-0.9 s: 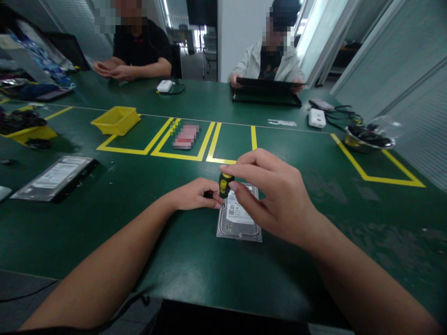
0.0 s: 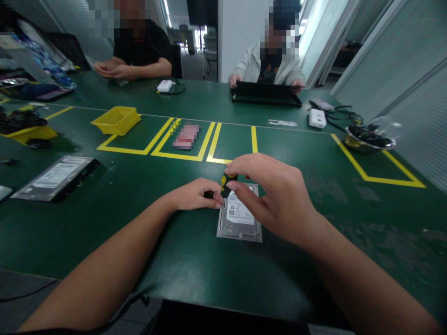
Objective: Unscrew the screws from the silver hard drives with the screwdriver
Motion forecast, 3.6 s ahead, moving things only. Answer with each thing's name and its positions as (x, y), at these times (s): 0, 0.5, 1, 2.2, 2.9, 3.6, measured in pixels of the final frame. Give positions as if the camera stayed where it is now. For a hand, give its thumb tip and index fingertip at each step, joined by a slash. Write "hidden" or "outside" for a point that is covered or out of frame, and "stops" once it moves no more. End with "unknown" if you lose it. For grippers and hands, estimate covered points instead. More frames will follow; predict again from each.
black and yellow screwdriver: (227, 185) (230, 189) (226, 185) (227, 184) (237, 179) (303, 151)
right hand: (236, 183)/(226, 180) (233, 185)/(231, 185) (241, 182)/(220, 177) (226, 189)/(221, 176) (239, 183)/(236, 162) (299, 153)/(309, 144)

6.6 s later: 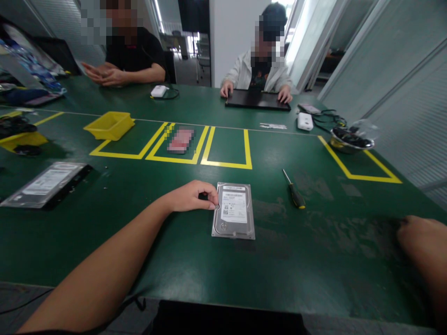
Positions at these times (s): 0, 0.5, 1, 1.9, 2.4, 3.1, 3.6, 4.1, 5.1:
left hand: (216, 208)/(217, 206) (216, 209)/(217, 206) (216, 209)/(216, 206) (217, 206)/(217, 203) (242, 210)/(245, 206) (251, 215)/(257, 212) (244, 207)/(249, 206) (240, 201)/(240, 203) (243, 212)/(249, 210)

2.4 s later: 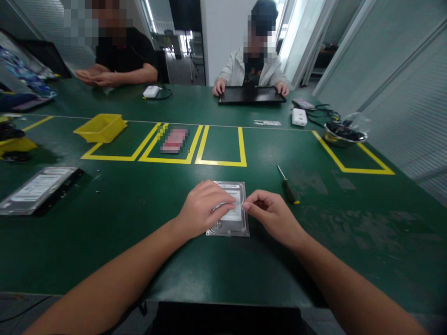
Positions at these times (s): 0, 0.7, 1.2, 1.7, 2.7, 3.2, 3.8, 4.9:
left hand: (234, 207)/(236, 203) (243, 212)/(248, 209) (236, 204)/(241, 203) (231, 199)/(232, 201) (236, 209)/(241, 207) (241, 204)/(241, 205) (241, 202)/(244, 205) (246, 208)/(248, 206)
right hand: (242, 204)/(246, 208) (242, 208)/(246, 212) (245, 204)/(240, 202) (247, 221)/(242, 196) (243, 224)/(240, 210) (244, 224)/(242, 215) (250, 220)/(244, 206) (254, 215)/(248, 206)

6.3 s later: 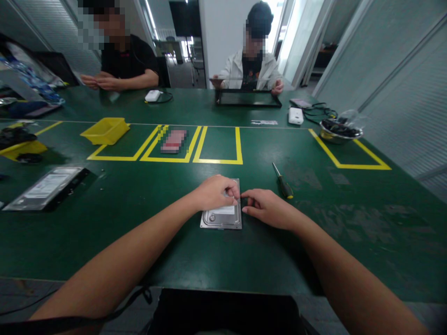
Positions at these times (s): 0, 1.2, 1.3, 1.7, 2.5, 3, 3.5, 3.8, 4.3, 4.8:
black and yellow screwdriver: (283, 183) (278, 179) (280, 177) (289, 168) (283, 139) (250, 168) (244, 170) (245, 171) (246, 175) (245, 177)
left hand: (235, 202)/(237, 200) (229, 210)/(239, 201) stops
right hand: (245, 209)/(239, 201) (278, 187)/(282, 182) (280, 185)/(283, 181) (288, 171)/(292, 166) (291, 123)/(287, 116) (247, 162)/(246, 156) (242, 165)/(241, 163) (242, 166)/(242, 163) (247, 175)/(240, 165) (246, 179)/(241, 171)

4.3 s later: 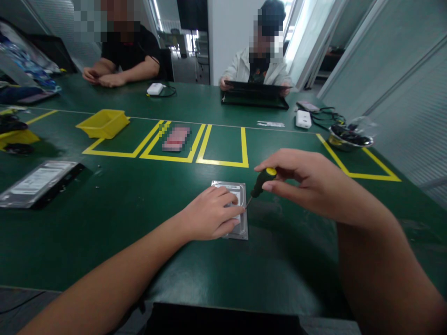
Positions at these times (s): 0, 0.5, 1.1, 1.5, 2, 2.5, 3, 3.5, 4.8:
right hand: (265, 187)/(256, 174) (266, 192)/(259, 182) (267, 187)/(260, 178) (266, 186)/(261, 177) (267, 184)/(260, 180) (272, 184)/(260, 177) (283, 183)/(260, 180) (283, 182)/(257, 176) (270, 184)/(258, 181)

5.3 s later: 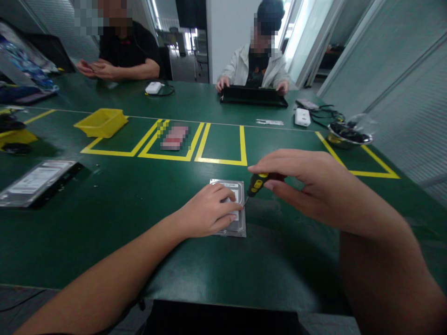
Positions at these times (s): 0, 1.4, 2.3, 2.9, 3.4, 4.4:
right hand: (271, 184)/(250, 178) (262, 182)/(248, 175) (271, 179)/(253, 172) (260, 179)/(258, 172) (270, 180)/(256, 173) (264, 181)/(259, 178)

